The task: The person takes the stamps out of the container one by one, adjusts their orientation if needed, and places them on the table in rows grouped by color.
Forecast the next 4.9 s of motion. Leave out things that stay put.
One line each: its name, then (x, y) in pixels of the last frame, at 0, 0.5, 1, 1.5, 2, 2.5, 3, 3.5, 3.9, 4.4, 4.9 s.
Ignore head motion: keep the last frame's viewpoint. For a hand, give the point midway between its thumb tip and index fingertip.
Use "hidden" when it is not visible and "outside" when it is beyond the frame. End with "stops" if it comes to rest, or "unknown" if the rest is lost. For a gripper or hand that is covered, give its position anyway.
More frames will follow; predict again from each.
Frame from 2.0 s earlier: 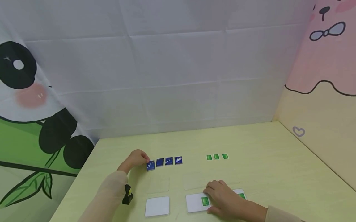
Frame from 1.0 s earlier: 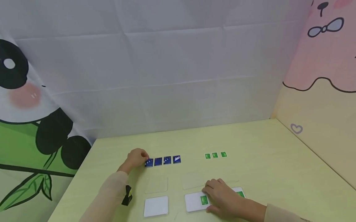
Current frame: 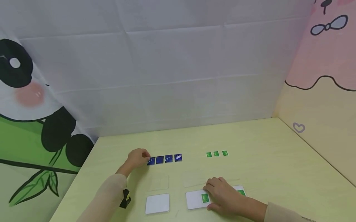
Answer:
left hand: (145, 158) (146, 160) (148, 162) (151, 165) (154, 167) (159, 172) (165, 175) (168, 177) (170, 178) (174, 180) (178, 182)

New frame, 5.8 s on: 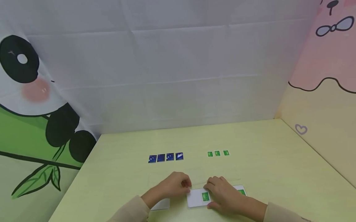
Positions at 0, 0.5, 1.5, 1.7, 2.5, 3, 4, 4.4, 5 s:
left hand: (185, 189) (189, 190) (197, 194) (198, 195) (199, 193) (198, 194) (197, 192) (196, 191) (195, 188)

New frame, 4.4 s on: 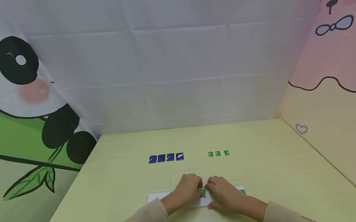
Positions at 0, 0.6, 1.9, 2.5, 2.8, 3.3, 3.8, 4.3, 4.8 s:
green stamp: (202, 194) (202, 192) (198, 184) (198, 178) (199, 176) (199, 172) (200, 167) (199, 165) (199, 163)
left hand: (197, 191) (196, 188) (192, 180) (192, 174) (193, 171) (193, 168) (194, 164) (193, 161) (193, 159)

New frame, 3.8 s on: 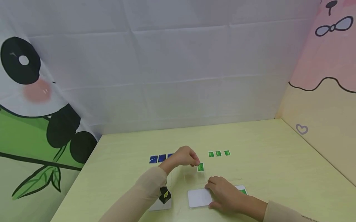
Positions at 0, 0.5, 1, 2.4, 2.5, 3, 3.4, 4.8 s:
green stamp: (200, 167) (200, 165) (200, 163) (202, 157) (203, 156) (205, 155) (204, 154) (202, 154)
left hand: (194, 164) (193, 161) (194, 159) (196, 153) stops

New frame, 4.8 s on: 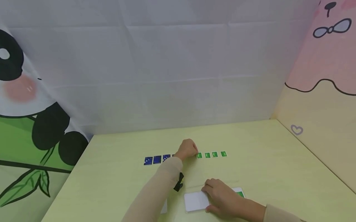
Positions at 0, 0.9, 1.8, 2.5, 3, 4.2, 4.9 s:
left hand: (192, 152) (189, 156) (192, 164) (194, 172) (197, 178) (208, 187) (212, 188)
right hand: (198, 199) (199, 200) (198, 200) (201, 198) (205, 194) (214, 194) (220, 194)

